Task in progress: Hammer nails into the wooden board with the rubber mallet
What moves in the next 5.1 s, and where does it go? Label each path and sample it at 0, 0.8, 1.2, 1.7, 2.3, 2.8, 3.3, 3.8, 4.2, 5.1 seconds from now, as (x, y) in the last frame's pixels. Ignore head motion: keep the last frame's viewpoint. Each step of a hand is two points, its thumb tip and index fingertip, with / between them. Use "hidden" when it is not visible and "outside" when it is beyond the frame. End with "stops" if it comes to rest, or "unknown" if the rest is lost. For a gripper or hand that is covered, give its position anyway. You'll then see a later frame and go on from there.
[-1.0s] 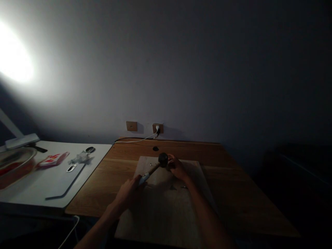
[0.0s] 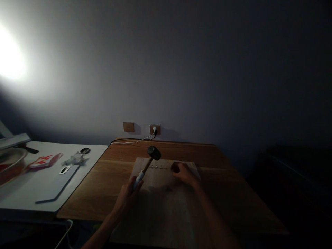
rubber mallet: (146, 167) (147, 168) (148, 168) (148, 168) (150, 169) (152, 172) (153, 172) (153, 172) (156, 172) (150, 167)
small metal nail: (175, 179) (167, 167) stops
left hand: (141, 181)/(140, 183) (141, 182)/(141, 184) (142, 182)/(142, 183) (142, 182)/(141, 185) (143, 184)/(142, 186) (144, 186)/(144, 186) (144, 187)/(144, 187) (146, 185)/(145, 186) (148, 185)/(147, 184) (145, 181)/(144, 184)
right hand: (174, 173)/(171, 171) (168, 168)/(166, 156) (167, 167)/(165, 159) (168, 168)/(166, 158) (167, 169)/(166, 158) (168, 168)/(166, 158) (168, 169)/(165, 159) (170, 169)/(167, 157) (175, 168)/(172, 155) (170, 189)/(167, 187)

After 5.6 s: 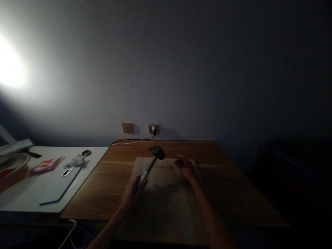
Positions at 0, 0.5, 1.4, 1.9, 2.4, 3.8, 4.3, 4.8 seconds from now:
rubber mallet: (150, 167) (151, 168) (159, 169) (160, 170) (159, 169) (158, 169) (159, 169) (161, 170)
small metal nail: (175, 160) (172, 165) (172, 166) (171, 168) hidden (171, 167) stops
small metal nail: (170, 185) (170, 185) hidden hidden (172, 183) (178, 163) (178, 165) (177, 166)
left hand: (145, 180)/(145, 182) (146, 181)/(146, 183) (153, 180)/(151, 182) (153, 182)/(152, 183) (153, 181)/(152, 184) stops
right hand: (175, 161)/(173, 160) (173, 166)/(171, 166) (173, 167)/(173, 157) (171, 171)/(174, 153) (172, 184)/(173, 181) (181, 169)/(176, 163) (180, 169)/(175, 160) (180, 170)/(175, 159)

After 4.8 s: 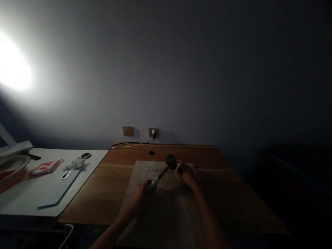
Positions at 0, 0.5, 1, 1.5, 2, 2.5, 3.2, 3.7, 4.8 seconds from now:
rubber mallet: (161, 174) (166, 174) (165, 174) (162, 170) (160, 170) (161, 170) (162, 171) (169, 173) (172, 173)
small metal nail: hidden hidden hidden hidden (170, 196) (184, 167) (184, 170) (183, 170) (184, 172)
left hand: (155, 187)/(153, 189) (160, 184)/(159, 186) (158, 185)/(157, 187) (158, 182)/(156, 185) (157, 181)/(156, 184) (157, 182)/(156, 186) (158, 183)/(156, 186) (163, 184)/(161, 186) (166, 182)/(165, 183)
right hand: (179, 174)/(175, 163) (182, 175)/(176, 160) (183, 170)/(180, 157) (176, 198)/(168, 199) (174, 197)/(170, 201) (184, 169)/(182, 168) (185, 172)/(183, 169) (184, 171)/(183, 166) (184, 172)/(184, 166)

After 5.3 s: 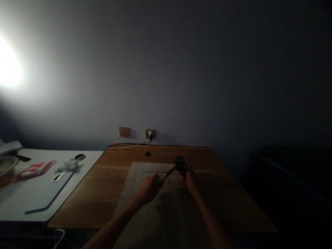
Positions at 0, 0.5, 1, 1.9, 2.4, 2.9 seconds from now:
rubber mallet: (168, 174) (168, 176) (163, 174) (163, 198) (158, 201) (158, 201)
wooden board: (158, 201) (158, 201) (158, 201) (158, 201) (158, 201) (174, 200)
left hand: (161, 183)/(160, 185) (161, 185)/(160, 186) (155, 185)/(155, 186) (147, 211)/(152, 204) (115, 203)/(121, 196) (132, 208)/(137, 202)
right hand: (180, 172)/(180, 168) (177, 172)/(180, 164) (179, 174)/(178, 165) (185, 168)/(183, 167) (199, 206)/(196, 198) (215, 208)/(214, 202)

